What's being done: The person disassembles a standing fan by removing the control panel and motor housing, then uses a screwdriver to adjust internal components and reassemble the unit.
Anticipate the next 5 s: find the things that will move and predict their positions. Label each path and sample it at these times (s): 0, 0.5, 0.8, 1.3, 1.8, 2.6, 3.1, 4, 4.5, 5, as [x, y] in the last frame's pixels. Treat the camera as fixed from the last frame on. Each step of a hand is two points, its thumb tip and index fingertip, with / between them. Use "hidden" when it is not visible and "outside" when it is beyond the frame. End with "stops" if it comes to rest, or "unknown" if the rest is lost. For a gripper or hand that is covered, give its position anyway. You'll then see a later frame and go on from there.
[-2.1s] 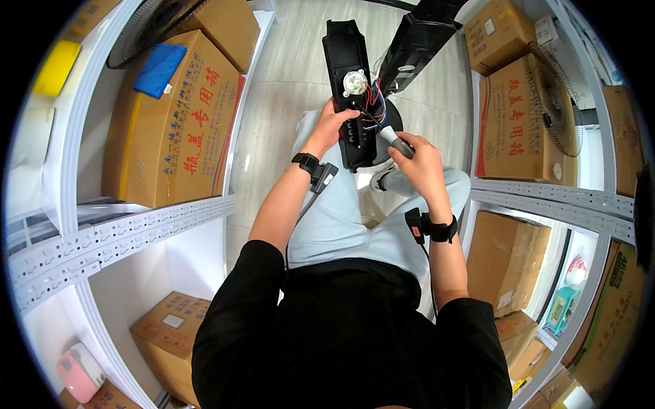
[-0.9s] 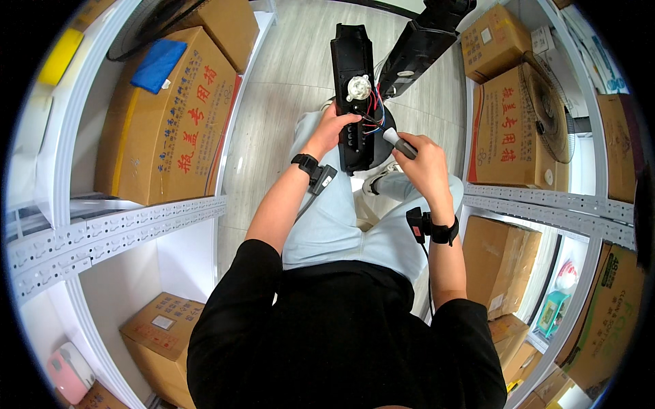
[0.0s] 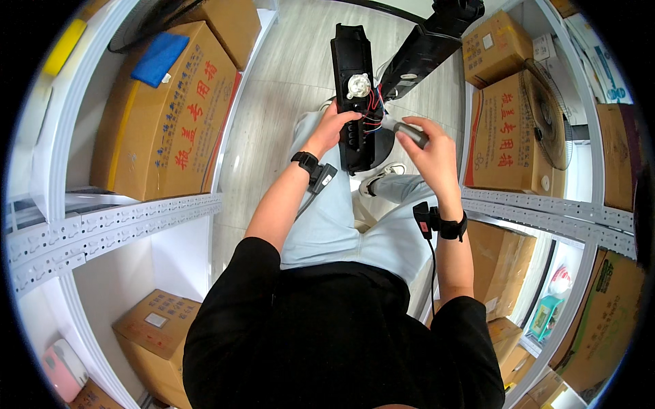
black fan control panel: [355, 98] [357, 102] [359, 104] [362, 107] stops
gray-handled screwdriver: [399, 127] [399, 113] [393, 107] [397, 100] [397, 96] [398, 99] [398, 95] [399, 100] [413, 99] [422, 95]
left hand: [358, 115]/[359, 100] [361, 116]/[362, 100] [362, 114]/[366, 100] [365, 115]/[356, 97] [367, 117]/[357, 96] [366, 122]/[339, 81] [366, 121]/[345, 76] [365, 121]/[361, 98] [365, 112]/[363, 101] [361, 108]/[363, 106]
right hand: [401, 135]/[409, 121] [400, 110]/[421, 112] [396, 114]/[403, 102] [402, 101]/[412, 90] [401, 101]/[406, 86] [401, 103]/[405, 87] [401, 98]/[405, 85] [406, 104]/[407, 91] [421, 102]/[430, 88] [427, 91]/[445, 79]

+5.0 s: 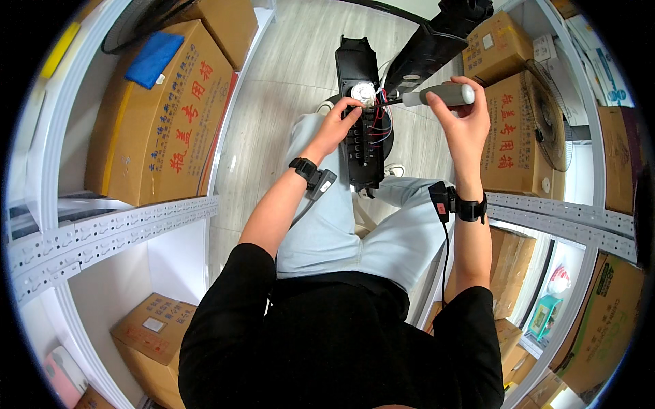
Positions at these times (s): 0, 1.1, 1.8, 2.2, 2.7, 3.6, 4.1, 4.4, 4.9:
black fan control panel: [361, 111] [362, 114] [357, 112] [349, 104] stops
gray-handled screwdriver: [426, 97] [379, 78] [429, 130] [412, 163] [406, 167] [394, 162] [396, 158] stops
black wired switch block: [366, 141] [365, 143] [363, 139] [358, 132] stops
left hand: [361, 110]/[363, 108] [361, 111]/[364, 111] [362, 116]/[341, 89] stops
right hand: [431, 94]/[450, 80] [367, 79]/[378, 73] [428, 121]/[439, 116] [413, 165]/[423, 155] [407, 170]/[417, 161] [400, 173]/[407, 158] [408, 176]/[408, 160] [400, 172]/[405, 158] [400, 167]/[401, 151]

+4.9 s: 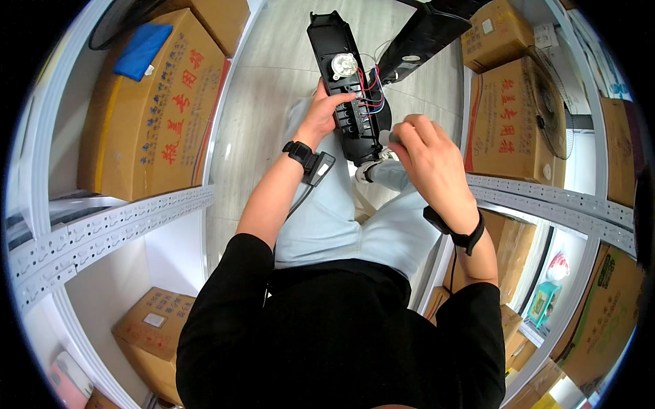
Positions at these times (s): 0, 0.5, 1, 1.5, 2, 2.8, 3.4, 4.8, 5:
gray-handled screwdriver: [394, 138] [395, 137] [394, 137] [400, 140] [403, 143] [424, 104] [457, 121] [364, 45] [383, 84]
left hand: [353, 95]/[342, 71] [353, 95]/[342, 72] [353, 95]/[342, 73] [353, 95]/[342, 72] [352, 95]/[341, 72] [353, 93]/[351, 78] [341, 83]/[345, 83] [344, 89]/[344, 74] [346, 90]/[328, 63]
right hand: [401, 150]/[401, 133] [398, 152]/[404, 134] [400, 148]/[398, 131] [403, 155]/[406, 133] [408, 153]/[414, 137] [430, 109]/[447, 106] [455, 111]/[469, 107] [356, 50]/[364, 41] [370, 88]/[381, 81]

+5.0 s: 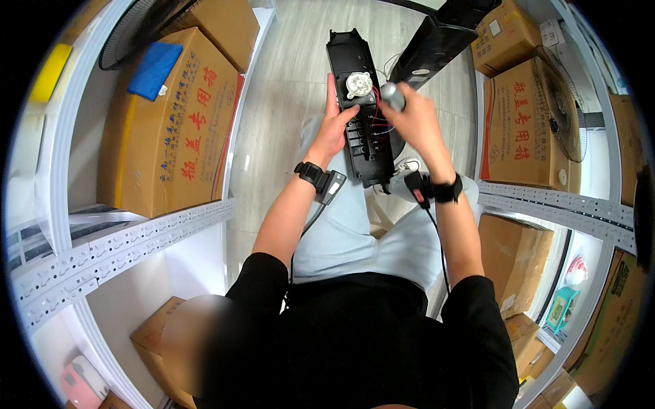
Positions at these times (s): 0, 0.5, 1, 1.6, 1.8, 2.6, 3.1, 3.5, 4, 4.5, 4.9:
gray-handled screwdriver: [394, 99] [371, 137] [433, 146] [400, 146] [407, 145] [407, 130] [401, 124] [401, 106] [387, 96] stops
black wired switch block: [367, 134] [365, 117] [406, 134] hidden hidden hidden hidden hidden hidden hidden hidden
left hand: [358, 107]/[339, 78] [353, 104]/[342, 83] [348, 102]/[337, 87] [324, 90]/[341, 89] [325, 90]/[352, 92] [336, 91]/[346, 91] [340, 93]/[349, 90] [347, 94]/[352, 90] stops
right hand: [381, 104]/[391, 97] [367, 143]/[381, 129] [422, 151]/[428, 136] [395, 152]/[402, 140] [400, 147]/[408, 138] [405, 139]/[418, 124] [401, 132]/[416, 112] [399, 108]/[415, 98] [387, 98]/[388, 79] [395, 95]/[388, 75] [390, 95]/[391, 73]

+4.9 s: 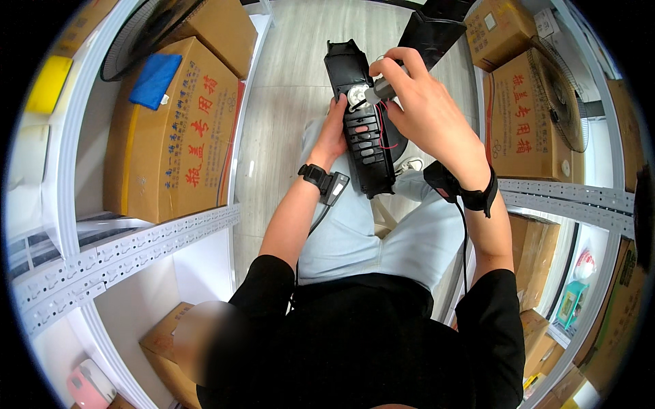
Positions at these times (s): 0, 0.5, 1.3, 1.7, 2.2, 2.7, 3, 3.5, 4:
gray-handled screwdriver: [381, 91] [385, 93] [413, 98] [435, 99] [370, 110] [364, 104] [379, 74] [436, 99] [413, 99]
left hand: [342, 93]/[351, 94] [342, 94]/[351, 96] [347, 100]/[354, 98] [348, 100]/[354, 102] [348, 101]/[357, 104] [348, 103]/[358, 101] [355, 103]/[351, 84] stops
right hand: [383, 93]/[383, 72] [388, 95]/[391, 78] [421, 100]/[433, 89] [446, 92]/[463, 84] [363, 112]/[364, 97] [362, 107]/[364, 95] [370, 80]/[375, 66] [431, 90]/[445, 86] [411, 95]/[423, 88]

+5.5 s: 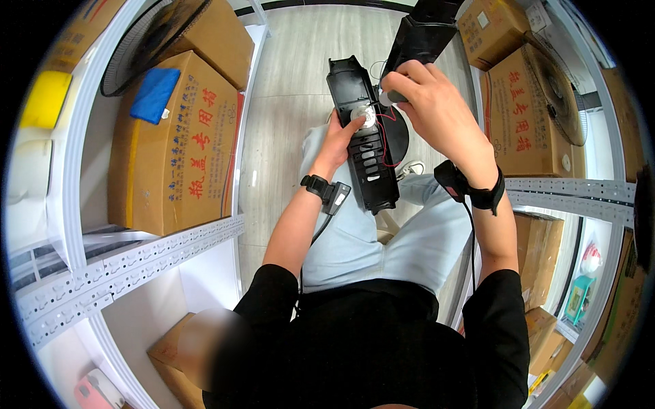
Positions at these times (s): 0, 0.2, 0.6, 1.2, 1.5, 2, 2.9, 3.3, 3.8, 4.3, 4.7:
gray-handled screwdriver: [393, 96] [398, 92] [394, 92] [396, 92] [398, 90] [399, 91] [414, 103] [433, 97] [363, 114] [359, 98] [381, 87]
left hand: [364, 118]/[356, 104] [364, 119]/[356, 105] [362, 117]/[355, 105] [361, 118]/[354, 105] [363, 118]/[355, 105] [362, 117]/[355, 104] [352, 111]/[353, 105] [348, 110]/[353, 108] [347, 111]/[353, 107] [352, 113]/[355, 107] [354, 113]/[356, 105]
right hand: [393, 97]/[399, 79] [407, 101]/[404, 81] [404, 96]/[397, 78] [410, 96]/[403, 78] [410, 96]/[405, 76] [401, 98]/[405, 77] [425, 105]/[436, 91] [436, 94]/[449, 82] [361, 124]/[357, 105] [358, 107]/[361, 93] [371, 93]/[376, 82]

